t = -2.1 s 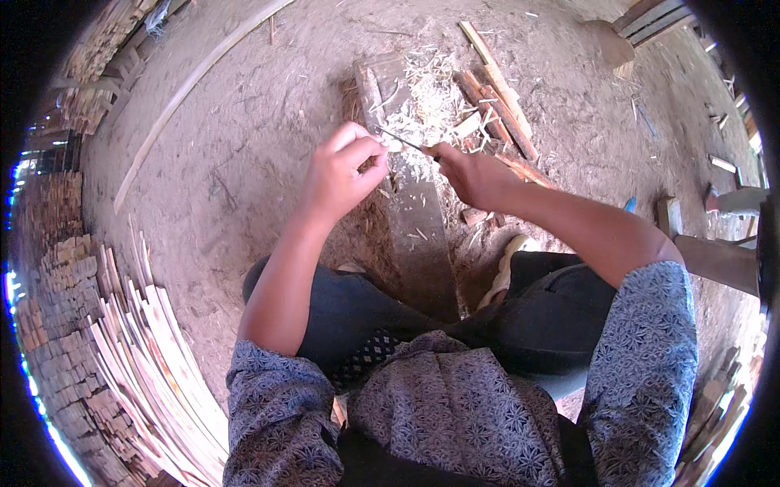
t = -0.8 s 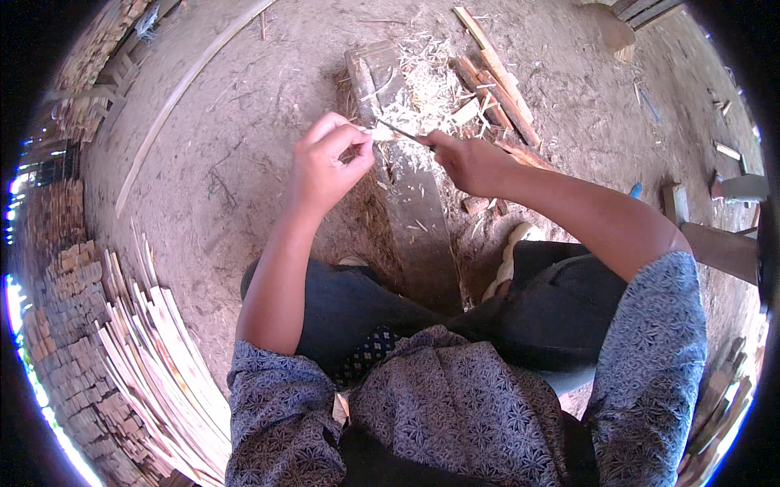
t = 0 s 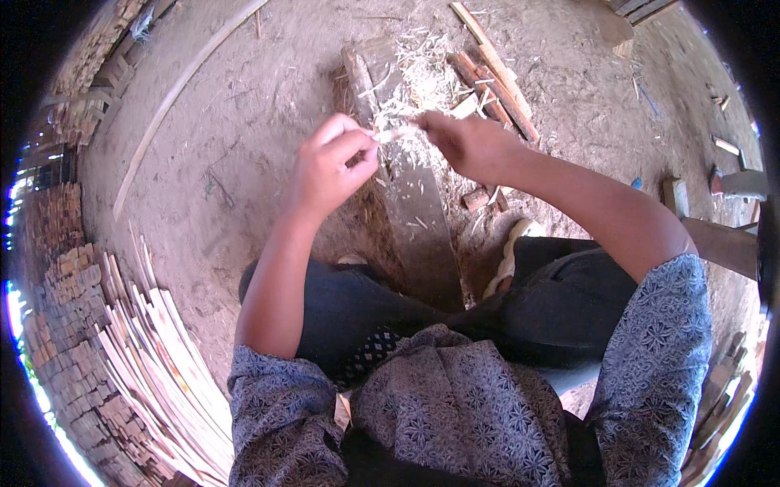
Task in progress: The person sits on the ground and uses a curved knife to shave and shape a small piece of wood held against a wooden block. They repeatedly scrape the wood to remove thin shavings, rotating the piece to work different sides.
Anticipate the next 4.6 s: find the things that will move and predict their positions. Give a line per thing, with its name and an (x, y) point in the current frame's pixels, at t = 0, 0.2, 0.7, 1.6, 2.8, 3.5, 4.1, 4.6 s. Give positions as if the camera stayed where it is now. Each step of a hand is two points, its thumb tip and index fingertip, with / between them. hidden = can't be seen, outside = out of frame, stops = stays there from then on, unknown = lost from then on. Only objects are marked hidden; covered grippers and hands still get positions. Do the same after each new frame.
curved knife with wooden handle: (412, 121) (435, 137) (407, 116) (422, 152) (393, 135) (411, 137) (400, 119) (383, 102)
small pale whittled wood stick: (388, 135) (394, 132) (383, 136) (370, 136) (371, 143) stops
left hand: (370, 151)/(368, 146) (378, 146)/(377, 142) (366, 151)/(364, 145) (348, 140)/(348, 132) (355, 151)/(353, 146) (357, 158)/(353, 155) (351, 165)/(349, 159) (349, 158)/(347, 153)
right hand: (427, 136)/(412, 116) (460, 156)/(445, 141) (438, 140)/(421, 119) (447, 168)/(428, 150) (433, 156)/(413, 138) (439, 154)/(419, 138) (427, 138)/(409, 117) (419, 128)/(401, 108)

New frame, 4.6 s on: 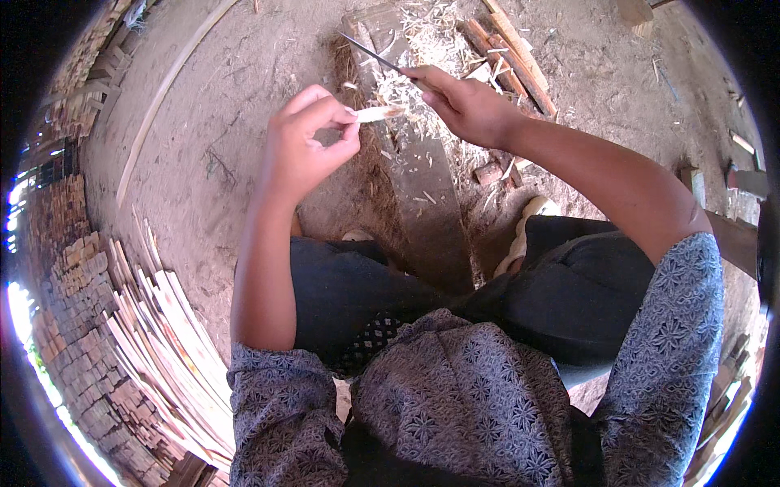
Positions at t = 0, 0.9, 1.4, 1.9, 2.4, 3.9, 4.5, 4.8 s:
curved knife with wooden handle: (392, 67) (448, 169) (422, 135) (424, 87) (427, 83) (427, 123) (423, 108) (436, 63)
small pale whittled wood stick: (375, 114) (309, 97) (307, 101) (306, 102) (304, 108) (322, 106) (315, 104) (310, 93)
left hand: (353, 126)/(351, 120) (274, 76)/(269, 64) (273, 79)/(270, 69) (274, 79)/(270, 69) (275, 76)/(271, 66) (286, 71)/(290, 58) (278, 71)/(282, 56) (277, 72)/(280, 56)
right hand: (433, 95)/(412, 74) (465, 168)/(458, 159) (441, 144)/(452, 137) (440, 104)/(457, 105) (447, 95)/(461, 93) (425, 84)/(444, 96) (444, 85)/(441, 81) (455, 54)/(462, 52)

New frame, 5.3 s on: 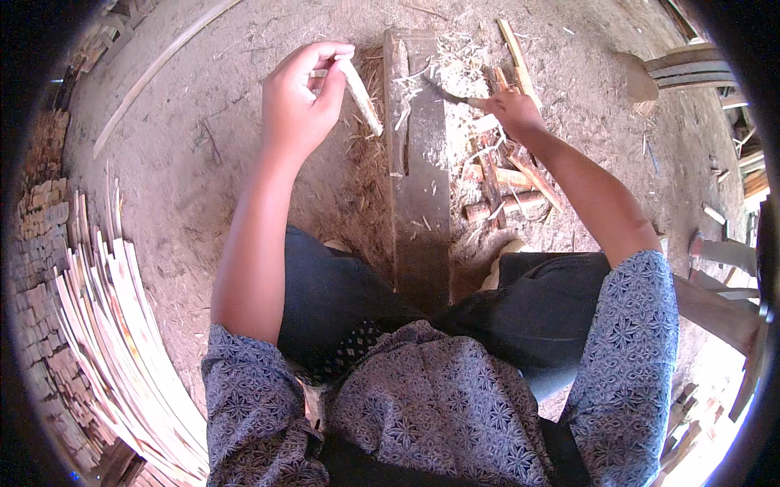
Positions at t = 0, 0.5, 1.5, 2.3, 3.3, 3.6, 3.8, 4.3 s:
curved knife with wooden handle: (461, 100) (445, 125) (446, 92) (422, 119) (479, 91) (460, 149) (463, 155) (451, 103)
small pale whittled wood stick: (360, 95) (363, 100) (353, 96) (368, 95) (399, 97) (412, 105) (422, 110) (420, 117)
left hand: (337, 65)/(345, 47) (343, 66)/(353, 48) (330, 65)/(338, 47) (346, 64)/(356, 47) (378, 75)/(383, 58) (398, 87)/(394, 77) (409, 94)/(402, 86) (396, 99)/(390, 94)
right hand: (479, 105)/(482, 102) (467, 102)/(477, 110) (477, 113)/(464, 95) (448, 123)/(458, 125) (498, 102)/(506, 107) (474, 158)/(476, 153) (475, 166)/(481, 156) (470, 133)/(458, 106)

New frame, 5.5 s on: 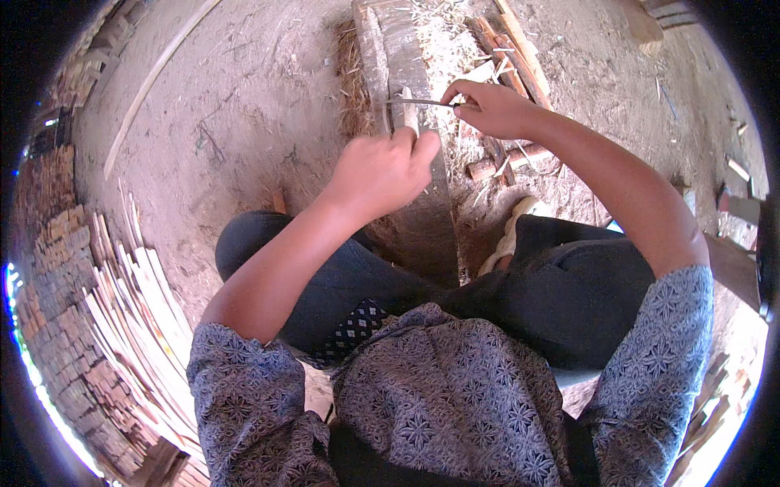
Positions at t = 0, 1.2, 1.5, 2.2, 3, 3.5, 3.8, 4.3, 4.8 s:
curved knife with wooden handle: (436, 103) (446, 90) (407, 55) (406, 56) (413, 90) (419, 95) (438, 110) (437, 86) (433, 89)
small pale whittled wood stick: (411, 116) (379, 81) (376, 74) (392, 72) (387, 80) (385, 80) (399, 79) (394, 62) (399, 78)
left hand: (419, 158)/(415, 150) (373, 63)/(357, 61) (341, 62)/(330, 55) (374, 52)/(364, 47) (380, 84)/(372, 69) (385, 80)/(369, 70) (395, 67)/(378, 63) (391, 52)/(375, 47) (403, 57)/(392, 46)
right hand: (459, 112)/(451, 103) (455, 99)/(464, 94) (430, 78)/(413, 54) (419, 79)/(419, 60) (426, 120)/(425, 98) (431, 122)/(433, 103) (451, 127)/(451, 109) (442, 102)/(447, 94) (447, 110)/(455, 105)

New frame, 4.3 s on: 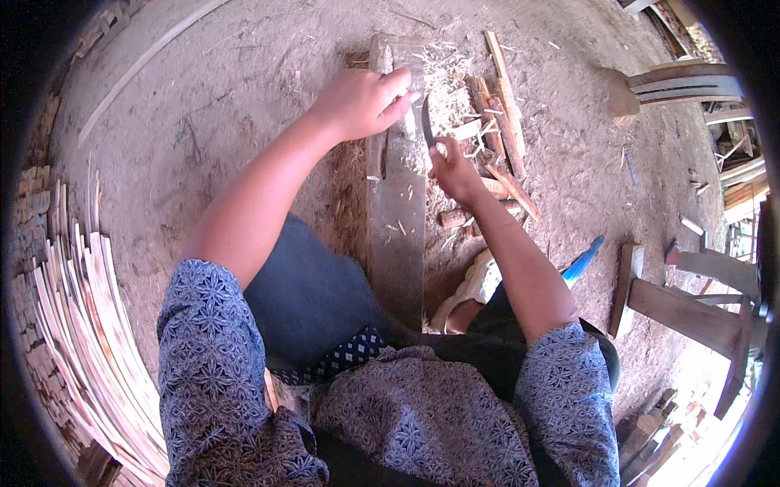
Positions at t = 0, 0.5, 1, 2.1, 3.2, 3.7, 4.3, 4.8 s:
curved knife with wooden handle: (429, 136) (423, 138) (423, 126) (411, 132) (426, 133) (436, 179) (426, 159) (426, 157)
small pale whittled wood stick: (407, 110) (409, 125) (408, 123) (399, 121) (407, 112) (404, 126) (417, 129) (413, 122)
left hand: (408, 100)/(393, 91) (419, 108)/(411, 94) (417, 100)/(401, 90) (401, 101)/(391, 92) (406, 87)/(391, 81) (402, 98)/(384, 90) (421, 107)/(410, 97) (417, 100)/(401, 95)
right hand: (432, 153)/(436, 145) (432, 161)/(439, 156) (426, 143)/(436, 145) (421, 164)/(429, 161) (425, 150)/(437, 151) (444, 198)/(447, 198) (433, 181)/(437, 177) (433, 176)/(436, 172)

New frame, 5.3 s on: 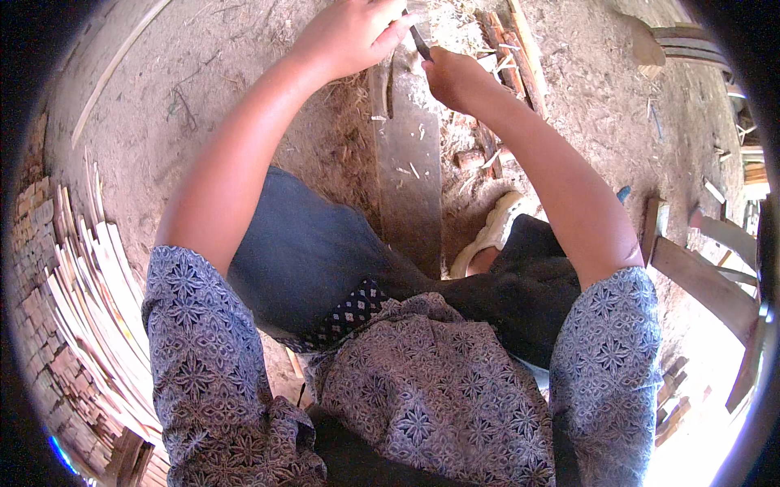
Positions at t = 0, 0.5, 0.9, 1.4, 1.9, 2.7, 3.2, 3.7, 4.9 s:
curved knife with wooden handle: (423, 49) (425, 52) (443, 68) (438, 76) (454, 55) (437, 95) (446, 48) (455, 32) (434, 110)
small pale whittled wood stick: (406, 43) (410, 48) (416, 49) (416, 59) (413, 47) (411, 57) (401, 50) (396, 57) (413, 74)
left hand: (406, 18)/(383, 18) (415, 20)/(391, 14) (420, 24)/(402, 17) (420, 33)/(408, 21) (415, 25)/(396, 15) (418, 29)/(404, 23) (394, 24)/(384, 17) (388, 28)/(382, 24) (419, 49)/(413, 41)
right hand: (426, 69)/(438, 72) (428, 68)/(442, 74) (445, 85)/(457, 91) (436, 100)/(449, 97) (465, 67)/(468, 58) (443, 104)/(448, 98) (440, 77)/(446, 69) (451, 59)/(455, 50) (433, 121)/(444, 117)

